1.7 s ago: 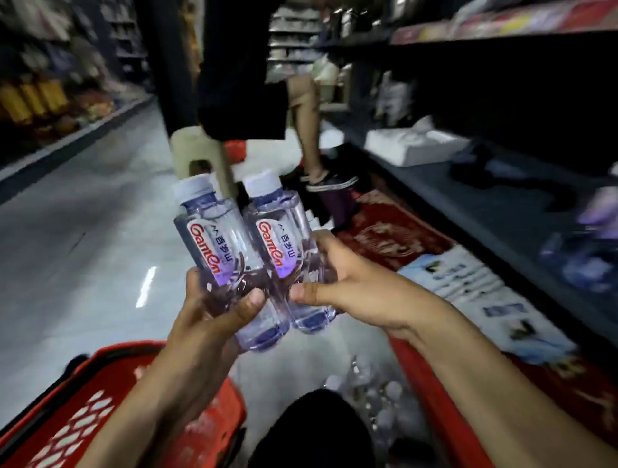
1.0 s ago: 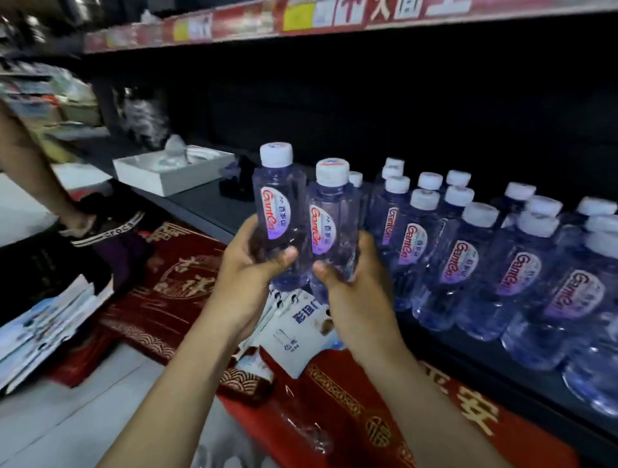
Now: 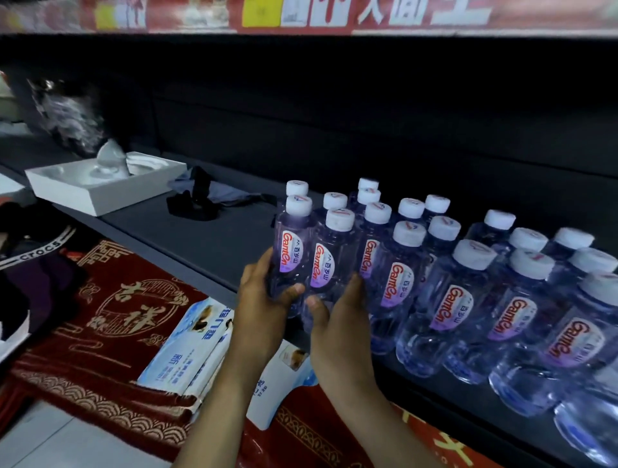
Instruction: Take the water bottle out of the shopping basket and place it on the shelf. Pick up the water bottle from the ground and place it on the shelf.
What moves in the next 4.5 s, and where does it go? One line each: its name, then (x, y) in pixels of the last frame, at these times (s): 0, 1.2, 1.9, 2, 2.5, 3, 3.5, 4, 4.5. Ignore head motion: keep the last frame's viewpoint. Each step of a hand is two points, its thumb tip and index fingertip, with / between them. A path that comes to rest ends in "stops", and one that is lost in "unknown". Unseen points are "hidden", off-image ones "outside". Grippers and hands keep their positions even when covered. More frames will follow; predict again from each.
left hand: (299, 287)/(288, 245) (285, 309)/(266, 265) outside outside outside outside outside outside outside
right hand: (309, 293)/(347, 255) (307, 328)/(344, 275) outside outside outside outside outside outside outside

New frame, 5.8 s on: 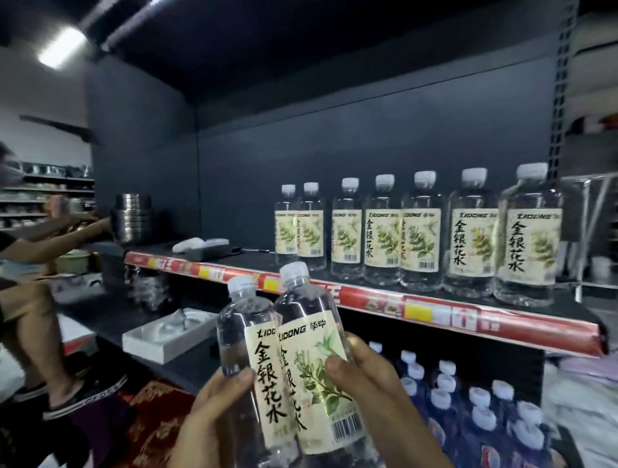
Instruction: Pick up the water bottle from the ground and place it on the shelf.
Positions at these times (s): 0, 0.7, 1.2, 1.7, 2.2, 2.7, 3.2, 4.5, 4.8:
clear honeysuckle water bottle: (257, 376) (356, 306) (357, 233) (377, 237) (379, 236) (380, 234) (383, 232) hidden hidden
clear honeysuckle water bottle: (319, 371) (418, 315) (407, 241) (419, 236) (425, 235) (421, 232) (422, 231) hidden hidden
left hand: (287, 419)/(266, 372) (395, 373)/(367, 310) (373, 231)/(345, 210) (388, 225)/(363, 208) (390, 255)/(351, 220) (385, 264)/(356, 228) (394, 263)/(363, 232) outside outside
right hand: (317, 368)/(323, 350) (410, 335)/(402, 291) (395, 238)/(422, 209) (404, 230)/(441, 198) (404, 263)/(438, 218) (402, 278)/(434, 224) (410, 282)/(439, 223) outside outside

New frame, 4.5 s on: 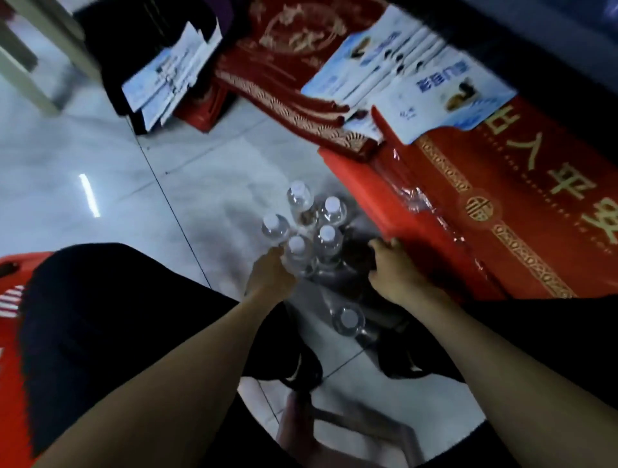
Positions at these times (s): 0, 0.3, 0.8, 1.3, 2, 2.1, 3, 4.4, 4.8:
clear honeysuckle water bottle: (299, 256) (299, 255) (299, 253) (310, 275) (337, 179) (351, 125) hidden hidden hidden
clear honeysuckle water bottle: (349, 319) (349, 318) (345, 313) (357, 271) (446, 201) (570, 120) hidden hidden hidden
left hand: (289, 274)/(283, 258) (314, 274)/(294, 255) (317, 262)/(291, 239) (311, 284)/(311, 265) (347, 186)/(333, 146) (365, 131)/(341, 88) unknown
right hand: (369, 274)/(369, 245) (364, 330)/(350, 301) (343, 314)/(337, 304) (351, 268)/(349, 263) (423, 200)/(413, 154) (462, 148)/(454, 82) unknown

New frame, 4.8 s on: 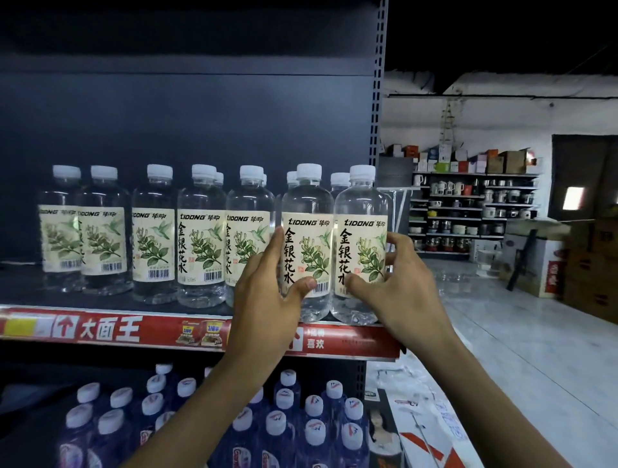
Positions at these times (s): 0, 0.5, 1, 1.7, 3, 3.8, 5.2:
clear honeysuckle water bottle: (360, 246) (355, 245) (348, 250) stops
left hand: (319, 280)/(280, 223) (309, 278)/(277, 225) (269, 297)/(252, 247) outside outside outside outside
right hand: (345, 277)/(384, 229) (336, 275)/(379, 231) (326, 293)/(348, 237) outside outside outside outside/(72, 221)

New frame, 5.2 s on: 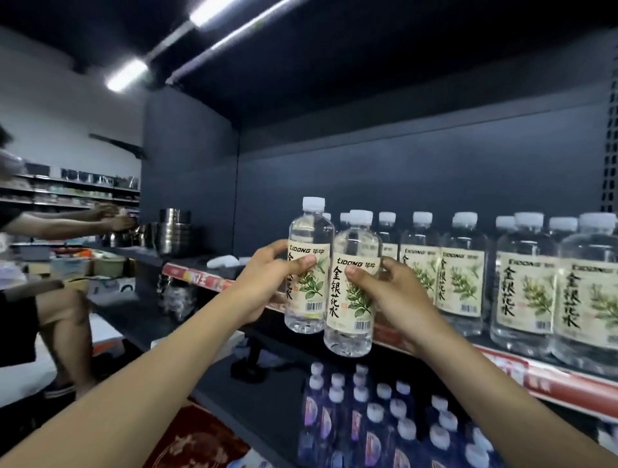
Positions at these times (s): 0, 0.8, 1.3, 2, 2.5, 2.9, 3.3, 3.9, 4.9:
clear honeysuckle water bottle: (309, 267) (310, 255) (310, 255) stops
clear honeysuckle water bottle: (353, 285) (335, 259) (332, 258) (337, 257) stops
left hand: (315, 259)/(312, 250) (314, 250)/(316, 244) (315, 288)/(306, 257) (316, 282)/(309, 263) (296, 304)/(285, 280) (229, 363)/(219, 326) outside outside outside
right hand: (338, 260)/(361, 251) (332, 249)/(351, 240) (322, 288)/(357, 247) (330, 287)/(361, 250) (339, 302)/(362, 261) (296, 341)/(304, 300) outside/(208, 465) outside outside

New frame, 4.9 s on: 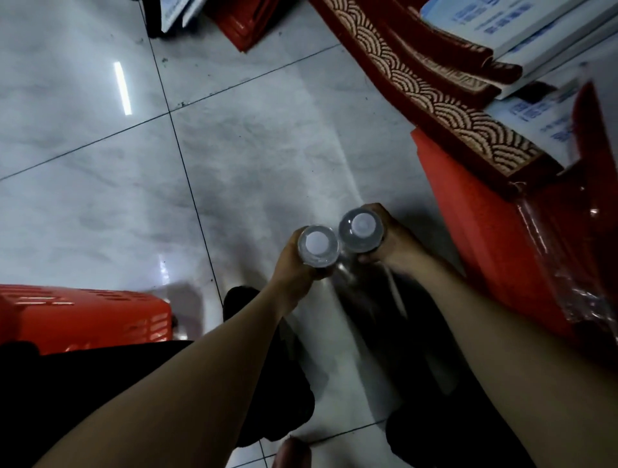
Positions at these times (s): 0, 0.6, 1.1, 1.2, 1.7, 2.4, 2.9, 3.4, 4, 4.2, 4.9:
clear honeysuckle water bottle: (318, 248) (351, 161) hidden hidden hidden hidden hidden hidden hidden hidden hidden
clear honeysuckle water bottle: (361, 232) (468, 144) hidden hidden hidden hidden hidden hidden hidden hidden hidden
left hand: (329, 274)/(316, 234) (364, 225)/(359, 162) unknown
right hand: (351, 261)/(353, 215) (441, 211)/(447, 109) unknown

